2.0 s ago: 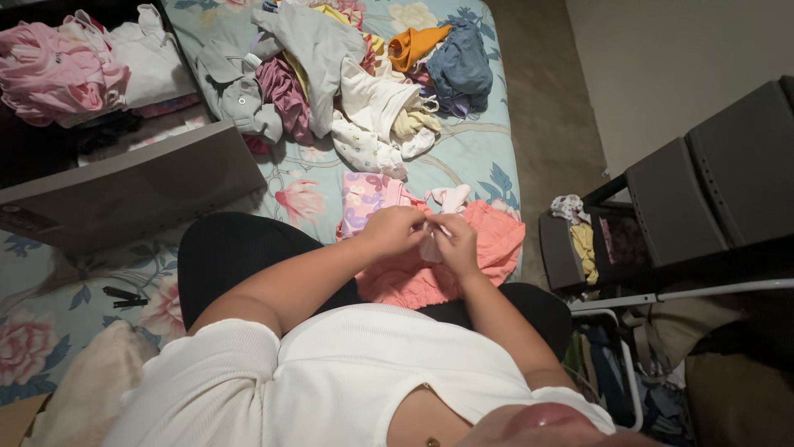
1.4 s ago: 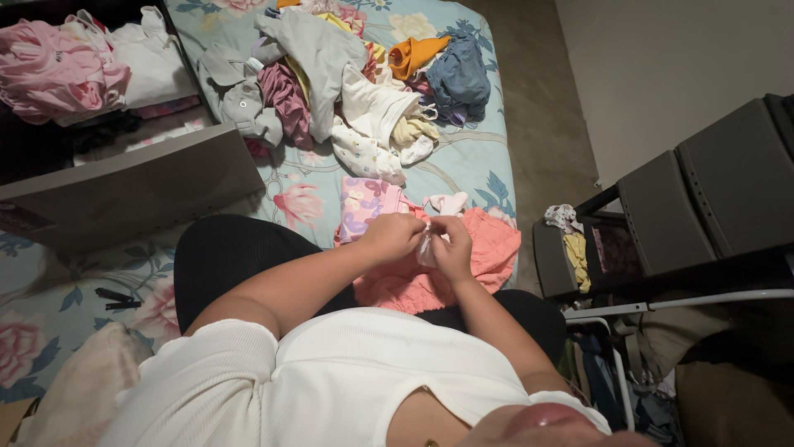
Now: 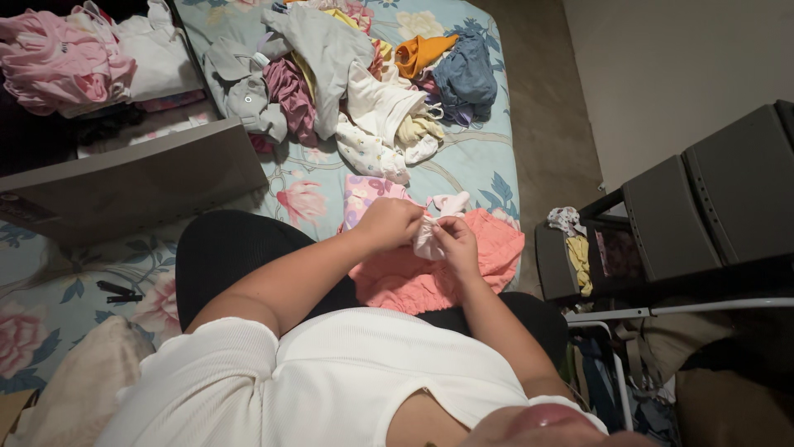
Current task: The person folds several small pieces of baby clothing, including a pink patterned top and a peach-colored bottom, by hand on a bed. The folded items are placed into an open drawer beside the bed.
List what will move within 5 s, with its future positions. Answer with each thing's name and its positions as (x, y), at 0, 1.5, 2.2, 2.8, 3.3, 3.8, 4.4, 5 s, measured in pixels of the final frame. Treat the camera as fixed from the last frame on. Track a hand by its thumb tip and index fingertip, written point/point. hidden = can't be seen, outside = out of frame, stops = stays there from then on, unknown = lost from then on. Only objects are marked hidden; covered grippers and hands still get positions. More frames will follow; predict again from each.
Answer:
pale pink baby garment: (431, 233) (442, 218) (439, 225) (433, 234) (434, 238) (435, 239) (434, 241) (436, 248)
left hand: (421, 220)/(418, 220) (429, 231)/(435, 219) (425, 225)/(444, 211) (433, 217)/(439, 212) (432, 234)/(431, 228) (434, 236)/(441, 225) (434, 234)/(442, 226) (438, 245)/(454, 228)
right hand: (436, 228)/(436, 223) (431, 236)/(427, 236) (446, 231)/(441, 232) (448, 235)/(441, 235) (446, 235)/(440, 238) (441, 243)/(436, 243) stops

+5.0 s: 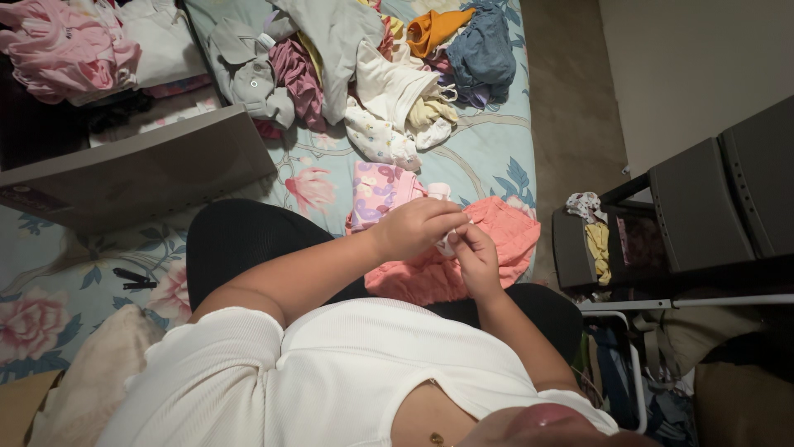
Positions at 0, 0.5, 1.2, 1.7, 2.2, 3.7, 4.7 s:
left hand: (449, 236)/(466, 218) (449, 230)/(459, 211) (449, 233)/(452, 231) (425, 176)/(432, 177) (438, 228)/(456, 219) (445, 229)/(449, 222) (437, 246)/(446, 246)
right hand: (453, 236)/(446, 237) (450, 238)/(450, 240) (467, 234)/(460, 235) (476, 234)/(468, 234) (457, 236)/(454, 234) (454, 239)/(454, 238) (467, 231)/(463, 220)

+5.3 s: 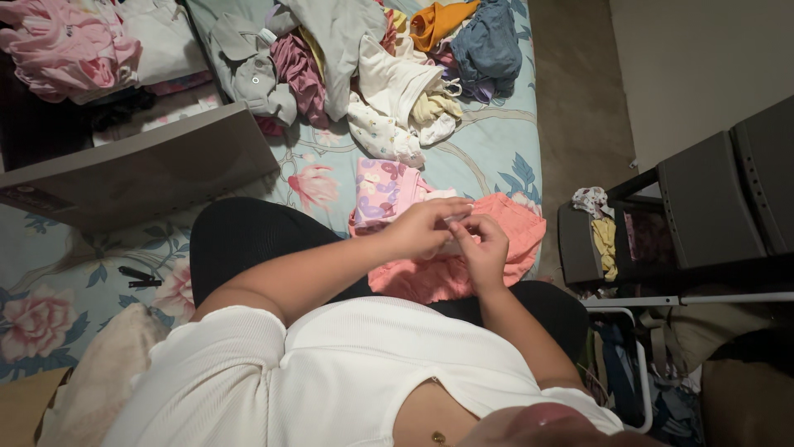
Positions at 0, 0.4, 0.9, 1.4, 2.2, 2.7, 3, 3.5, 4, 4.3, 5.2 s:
pale pink baby garment: (448, 241) (447, 242) (445, 239) (445, 237) (445, 237) (449, 242) (453, 227) (507, 108) (470, 133) stops
folded pink and purple patterned top: (387, 191) (387, 191) (387, 191) (387, 191) (387, 191) (387, 191) (387, 191) (398, 201) (395, 192) (391, 187) outside
left hand: (451, 233)/(469, 205) (451, 234)/(471, 213) (441, 230)/(459, 210) (438, 234)/(449, 216) (452, 229)/(456, 217) (451, 249)/(453, 229) (438, 210)/(440, 194) (391, 187)/(382, 189) (398, 168)/(403, 167) (411, 181)/(417, 177) outside
right hand: (456, 227)/(459, 227) (455, 231)/(453, 224) (454, 226)/(451, 222) (450, 224)/(453, 220) (463, 228)/(459, 221) (474, 223)/(466, 223) (494, 204)/(491, 204) (543, 108)/(549, 100) (405, 202)/(420, 171) (403, 199)/(416, 172) (374, 236)/(379, 203)

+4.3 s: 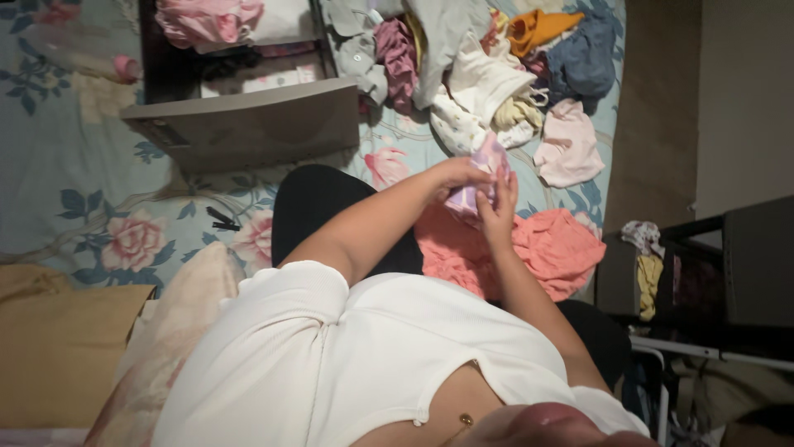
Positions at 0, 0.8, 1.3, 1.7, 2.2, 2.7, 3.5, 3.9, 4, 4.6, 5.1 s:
folded pink and purple patterned top: (479, 180) outside outside outside outside outside stops
gray collared baby shirt: (357, 52) (357, 52) (357, 52) (357, 52) (357, 52) (355, 7) (456, 69) (547, 125) (558, 153) (588, 165) (548, 173)
left hand: (492, 178)/(498, 175) outside outside outside outside (375, 31)/(372, 10) unknown
right hand: (478, 194)/(498, 169) (439, 224)/(452, 193) (442, 221)/(454, 192) (443, 220)/(455, 191) (439, 221)/(451, 191) (440, 212)/(450, 186) (449, 194)/(460, 167) (613, 180)/(610, 119) (605, 165)/(606, 111) (686, 135)/(715, 73) (653, 148)/(644, 143)

